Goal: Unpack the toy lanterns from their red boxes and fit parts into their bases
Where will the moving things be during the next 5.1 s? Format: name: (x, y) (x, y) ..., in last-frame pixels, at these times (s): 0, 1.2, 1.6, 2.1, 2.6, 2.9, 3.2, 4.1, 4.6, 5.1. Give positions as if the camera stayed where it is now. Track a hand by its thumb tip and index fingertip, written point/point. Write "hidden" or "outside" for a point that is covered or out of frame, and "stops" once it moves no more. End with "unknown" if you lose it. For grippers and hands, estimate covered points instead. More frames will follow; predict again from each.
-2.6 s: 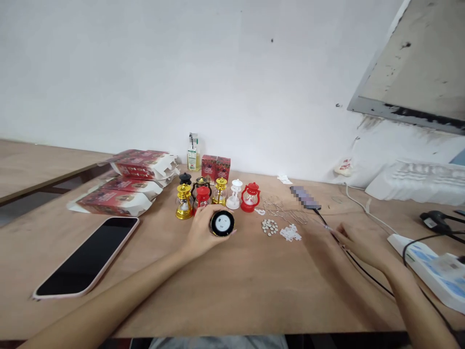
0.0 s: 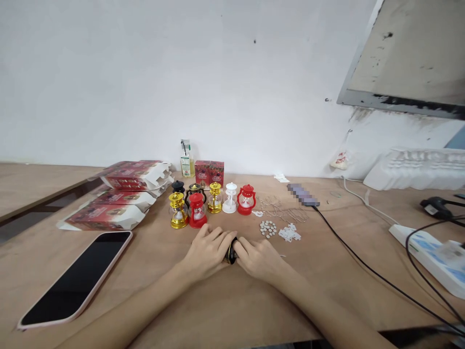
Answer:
black and gold toy lantern: (230, 250) (225, 239) (221, 235) (223, 241) (224, 243) (223, 242) (223, 241) (223, 237) (224, 237) (223, 242)
clear-handled screwdriver: hidden hidden (273, 209) (267, 260) (265, 264) (262, 255) (262, 259) (261, 254) (263, 248) (261, 249)
left hand: (233, 251)/(237, 235) (225, 242)/(229, 225) (229, 240)/(225, 224) (231, 247)/(232, 226) (234, 251)/(229, 232) (230, 246)/(227, 231) (231, 248)/(228, 230) (231, 248)/(231, 221) (225, 248)/(231, 224) (232, 247)/(232, 229)
right hand: (240, 250)/(236, 249) (262, 202)/(267, 212) (266, 202)/(258, 211) (238, 245)/(237, 244) (235, 252)/(236, 250) (233, 254)/(233, 254) (232, 253)/(231, 253) (233, 245)/(233, 243) (235, 241)/(236, 242) (234, 246)/(235, 243)

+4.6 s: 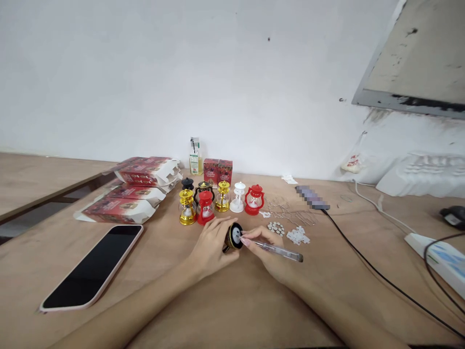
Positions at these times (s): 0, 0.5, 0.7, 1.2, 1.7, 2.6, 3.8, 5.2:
black and gold toy lantern: (232, 236) (232, 240) (232, 242) (233, 244) (234, 253) (235, 257) (236, 263) (232, 246)
clear-handled screwdriver: (272, 249) (272, 250) (273, 248) (272, 247) (274, 243) (273, 245) (272, 246) (342, 251)
left hand: (233, 247)/(240, 223) (241, 246)/(241, 228) (237, 249)/(241, 228) (237, 255)/(241, 232) (245, 274)/(242, 241) (241, 265)/(243, 247) (235, 266)/(245, 250) (242, 252)/(238, 235)
right hand: (245, 241)/(245, 241) (244, 246)/(245, 242) (245, 245)/(246, 241) (245, 246)/(248, 243) (247, 250)/(252, 247) (248, 256)/(254, 253) (249, 256)/(255, 254) (342, 240)/(340, 218)

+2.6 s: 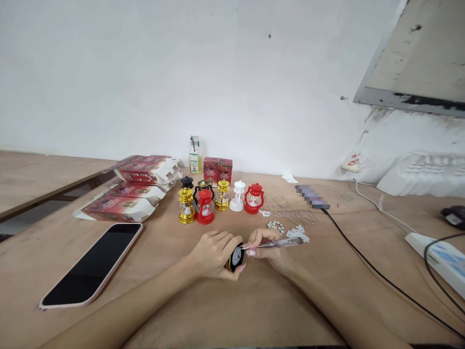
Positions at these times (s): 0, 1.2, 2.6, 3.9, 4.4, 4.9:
black and gold toy lantern: (234, 256) (235, 261) (231, 245) stops
clear-handled screwdriver: (272, 244) (271, 245) (341, 250) stops
left hand: (240, 263)/(242, 246) (234, 265)/(244, 248) (241, 251)/(237, 234) (244, 255)/(238, 236) stops
right hand: (247, 255)/(253, 252) (248, 255)/(254, 253) (341, 239)/(339, 217) unknown

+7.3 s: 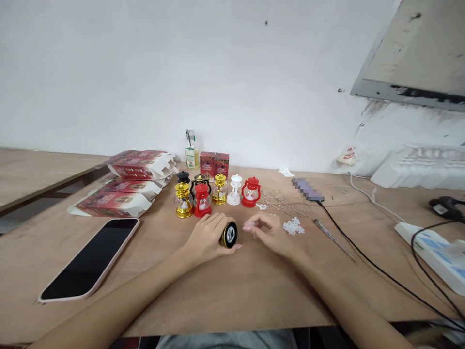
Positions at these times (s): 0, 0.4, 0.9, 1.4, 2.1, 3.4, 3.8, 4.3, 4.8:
small white plastic cover: hidden hidden (261, 209) (234, 238) (233, 242) (231, 238) stops
right hand: (247, 227)/(248, 227) (281, 215)/(285, 218) (263, 210)/(265, 213) (234, 243)/(235, 242) (232, 243)/(236, 246) (233, 257)/(230, 242) (229, 256)/(227, 237) (229, 257)/(229, 238) (230, 258)/(231, 241)

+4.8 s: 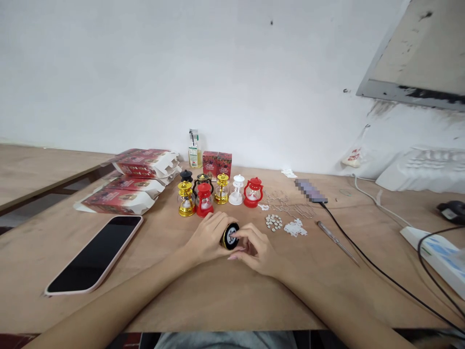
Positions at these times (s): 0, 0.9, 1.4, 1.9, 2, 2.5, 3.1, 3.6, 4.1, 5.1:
right hand: (232, 257)/(233, 240) (238, 240)/(237, 245) (236, 246)/(235, 240) (231, 255)/(231, 235) (232, 249)/(231, 234) (236, 245)/(233, 235) (241, 239)/(233, 240) (240, 246)/(238, 245) (239, 246)/(236, 241) (236, 258)/(235, 242)

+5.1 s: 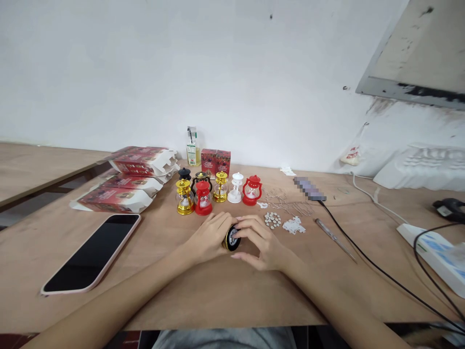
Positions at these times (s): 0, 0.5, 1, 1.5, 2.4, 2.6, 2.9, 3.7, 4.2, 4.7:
right hand: (234, 256)/(234, 240) (232, 250)/(234, 238) (236, 247)/(233, 239) (232, 253)/(237, 241) (234, 245)/(237, 241) (237, 242)/(238, 242) (238, 242)/(239, 243) (239, 236)/(234, 240) stops

